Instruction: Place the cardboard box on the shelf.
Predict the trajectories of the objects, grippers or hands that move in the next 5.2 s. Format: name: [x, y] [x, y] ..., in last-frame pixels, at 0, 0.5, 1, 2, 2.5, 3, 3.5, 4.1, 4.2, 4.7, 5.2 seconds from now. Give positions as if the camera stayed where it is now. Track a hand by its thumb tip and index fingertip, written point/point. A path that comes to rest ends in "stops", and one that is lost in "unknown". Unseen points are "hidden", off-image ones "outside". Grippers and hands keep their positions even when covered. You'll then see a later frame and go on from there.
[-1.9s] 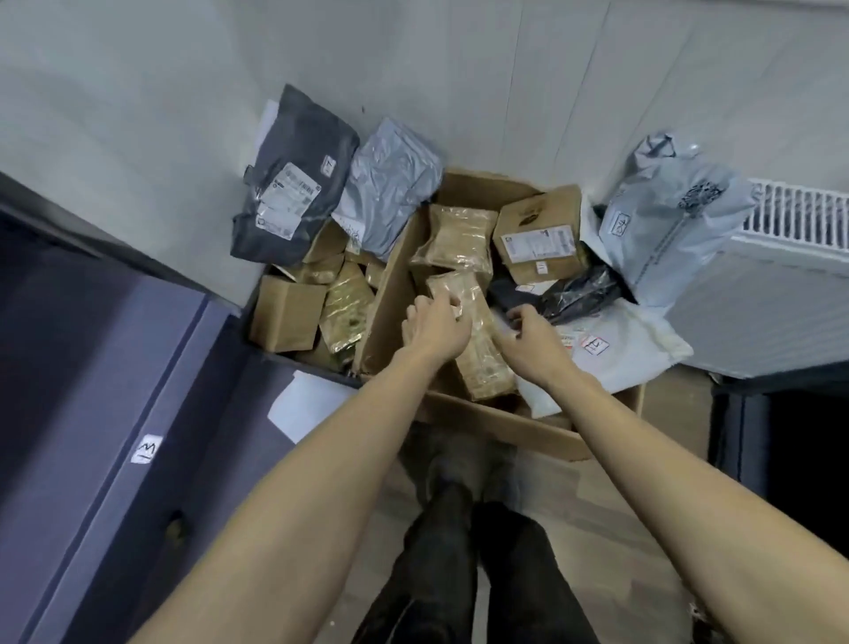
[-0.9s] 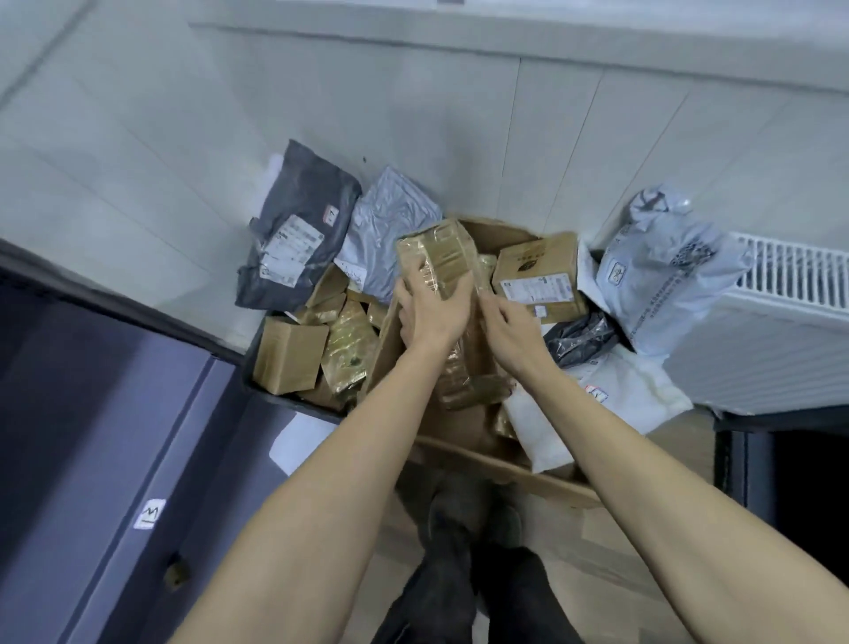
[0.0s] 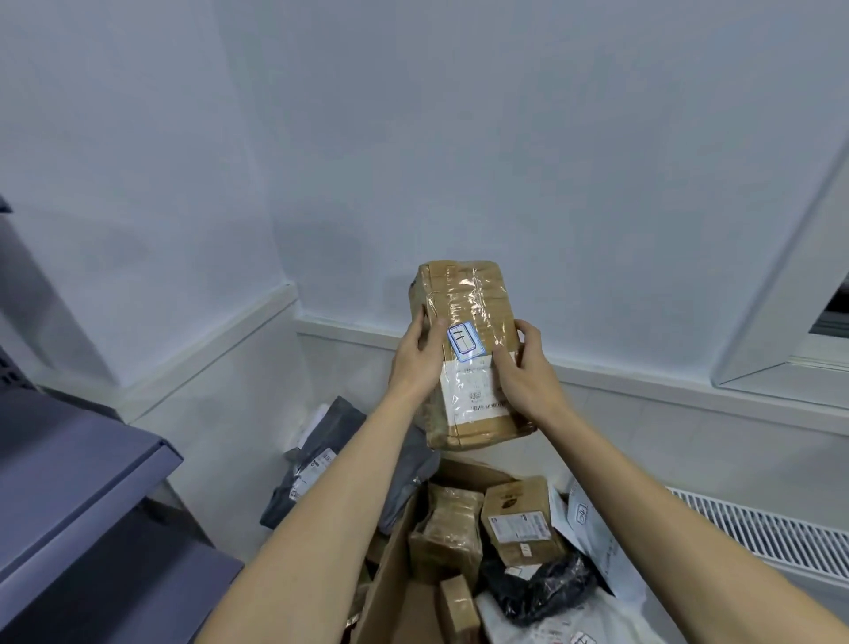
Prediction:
long taped cardboard box: [470, 353] [465, 354] [463, 355] [433, 336] [357, 349] outside hidden hidden hidden hidden hidden
left hand: [446, 316]/[441, 301] [433, 309]/[415, 316] [434, 320]/[400, 305] [382, 326]/[349, 333] [287, 349]/[240, 340] outside unknown
right hand: [496, 341]/[509, 319] [500, 341]/[502, 314] [501, 337]/[494, 313] [492, 342]/[519, 307] [421, 352]/[452, 326] [80, 610]/[151, 522] unknown

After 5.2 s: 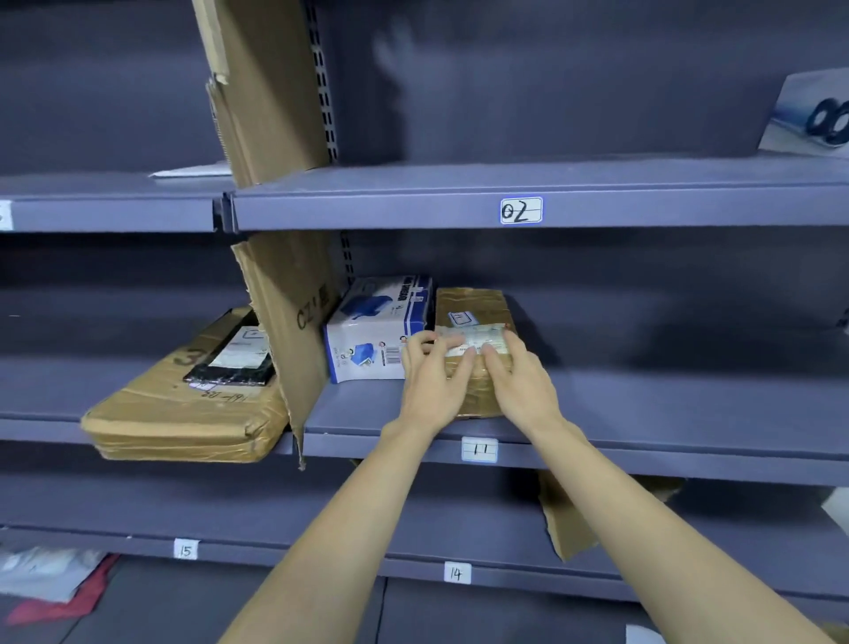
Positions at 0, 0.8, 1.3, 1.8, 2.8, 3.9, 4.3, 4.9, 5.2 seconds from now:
left hand: [471, 351]/[463, 342] [457, 337]/[445, 325] [649, 422]/[663, 410] outside outside outside outside outside outside
right hand: [488, 345]/[501, 328] [467, 331]/[489, 317] [674, 429]/[700, 415] outside outside outside outside unknown

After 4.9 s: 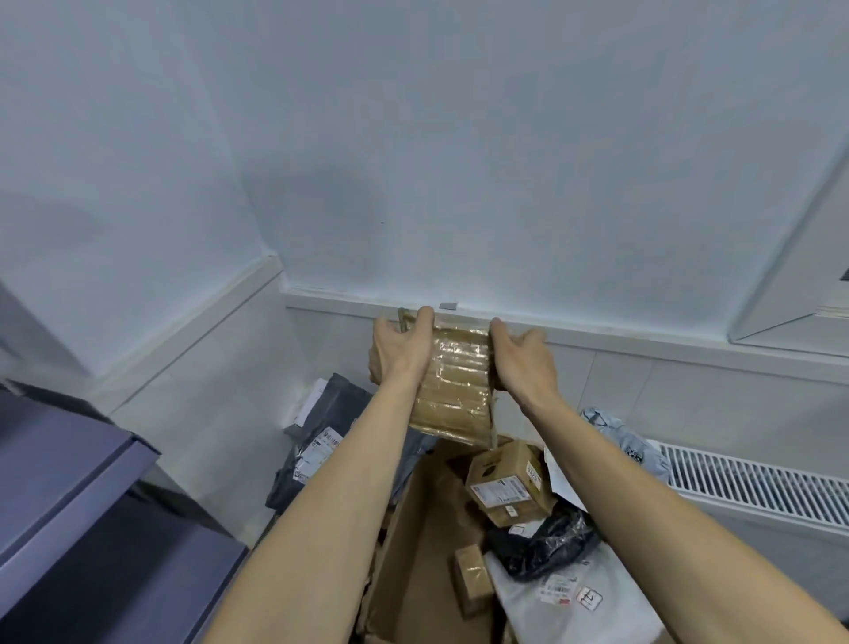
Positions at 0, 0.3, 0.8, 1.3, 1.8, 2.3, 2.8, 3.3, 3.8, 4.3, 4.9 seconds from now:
large crumpled taped cardboard box: [451, 377] [464, 367] [456, 355] [422, 291] [362, 302] outside hidden hidden hidden hidden hidden
left hand: [427, 309]/[404, 329] [434, 357]/[404, 351] [429, 370]/[408, 366] [404, 317]/[367, 318] [348, 308]/[315, 281] outside unknown
right hand: [497, 317]/[506, 341] [480, 376]/[508, 371] [488, 373]/[504, 361] [473, 318]/[491, 291] [417, 290]/[425, 266] [213, 460]/[214, 406] unknown

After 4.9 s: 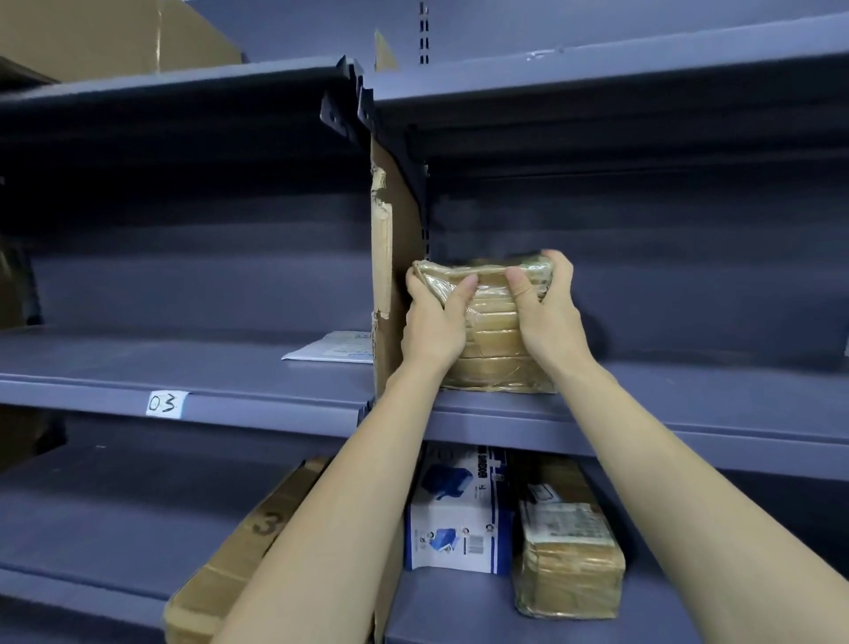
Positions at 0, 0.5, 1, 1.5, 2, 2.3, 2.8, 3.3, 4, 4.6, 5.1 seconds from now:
left hand: [473, 273]/[411, 264] [468, 282]/[404, 256] [717, 387]/[713, 362] outside unknown
right hand: [513, 266]/[539, 251] [516, 279]/[547, 274] [756, 376]/[771, 347] unknown

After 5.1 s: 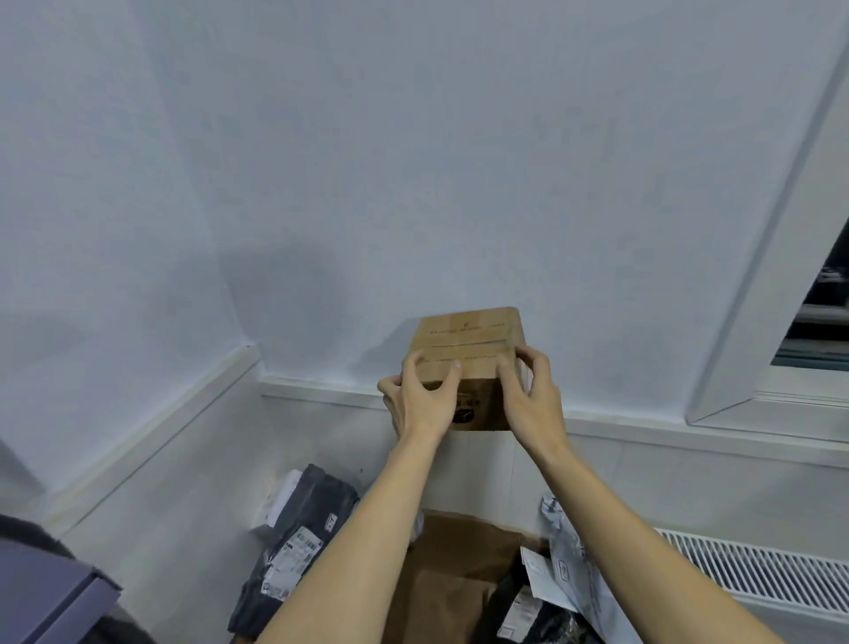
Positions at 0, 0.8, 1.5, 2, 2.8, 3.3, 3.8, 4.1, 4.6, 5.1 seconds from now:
printed cardboard box with 6215 sticker: [467, 368] [457, 375] [465, 386] [456, 389] [447, 392] [445, 389] [450, 380] [442, 380] [298, 412] outside
left hand: [458, 362]/[426, 351] [462, 364]/[427, 361] [432, 396]/[446, 383] [434, 362]/[416, 386] [473, 371]/[407, 358] [440, 383]/[401, 364] [404, 368]/[400, 360] [406, 374]/[392, 354] [236, 420]/[212, 409] unknown
right hand: [503, 357]/[512, 344] [462, 360]/[452, 341] [477, 369]/[500, 355] [491, 370]/[498, 394] [473, 380]/[454, 369] [483, 398]/[502, 377] [488, 379]/[495, 360] [475, 375]/[489, 348] [342, 399]/[357, 361] outside

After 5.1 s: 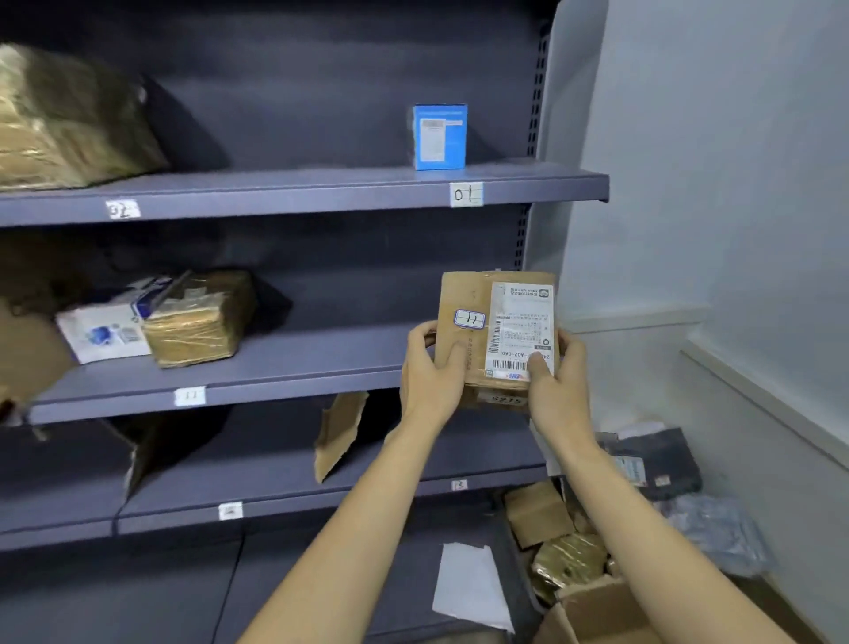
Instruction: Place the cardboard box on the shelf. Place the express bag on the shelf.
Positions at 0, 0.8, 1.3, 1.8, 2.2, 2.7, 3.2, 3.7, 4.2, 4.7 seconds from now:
printed cardboard box with 6215 sticker: [496, 337] [84, 422] [77, 313] [65, 280] [86, 273] [84, 268] [44, 265] [38, 268] hidden hidden
left hand: [459, 342]/[445, 324] [100, 410]/[88, 391] [77, 327]/[74, 302] [62, 271]/[39, 259] [67, 235]/[66, 243] [78, 296]/[50, 267] [80, 312]/[72, 295] [189, 335]/[202, 308] [497, 484]/[513, 456] [709, 600]/[726, 588]
right hand: [538, 355]/[551, 328] [194, 416]/[214, 383] [157, 322]/[173, 293] [108, 266]/[150, 257] [106, 248]/[158, 250] [121, 273]/[161, 269] [103, 297]/[135, 279] [208, 335]/[239, 312] [535, 511]/[562, 508] [734, 635]/outside

